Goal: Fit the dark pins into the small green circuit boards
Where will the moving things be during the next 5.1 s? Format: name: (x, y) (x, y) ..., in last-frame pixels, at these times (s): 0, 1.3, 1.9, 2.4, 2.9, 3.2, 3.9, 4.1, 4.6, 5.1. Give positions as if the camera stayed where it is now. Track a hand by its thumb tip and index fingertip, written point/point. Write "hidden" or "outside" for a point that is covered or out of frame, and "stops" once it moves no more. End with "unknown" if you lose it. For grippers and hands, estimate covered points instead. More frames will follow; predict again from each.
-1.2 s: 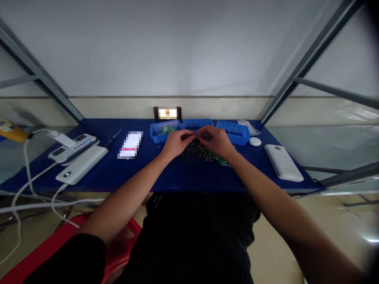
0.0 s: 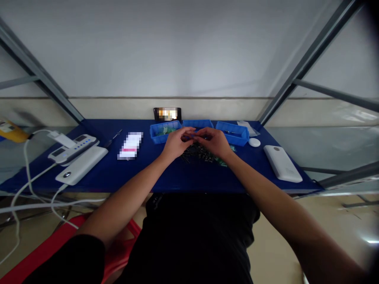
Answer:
left hand: (193, 141)/(196, 131) (195, 137)/(195, 132) (196, 136)/(198, 137) (195, 136)/(196, 135) (194, 138)/(195, 132) (195, 137)/(195, 129) (194, 138)/(196, 135) (194, 138)/(196, 131) (194, 137)/(194, 135) (193, 145)/(198, 142)
right hand: (196, 138)/(196, 136) (198, 138)/(197, 133) (198, 138)/(197, 134) (198, 139)/(195, 136) (198, 138)/(199, 135) (199, 141)/(193, 134) (198, 136)/(197, 136) (198, 138)/(198, 137) (224, 125)/(222, 124) (210, 132)/(208, 132)

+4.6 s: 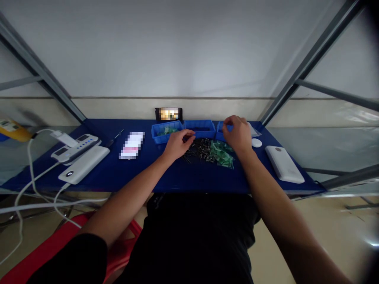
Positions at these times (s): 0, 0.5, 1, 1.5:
left hand: (195, 137)/(196, 135) (194, 145)/(199, 143) (191, 143)/(196, 141) (194, 138)/(196, 133)
right hand: (225, 125)/(223, 124) (211, 132)/(209, 133) (203, 137)/(202, 139) (200, 139)/(196, 138)

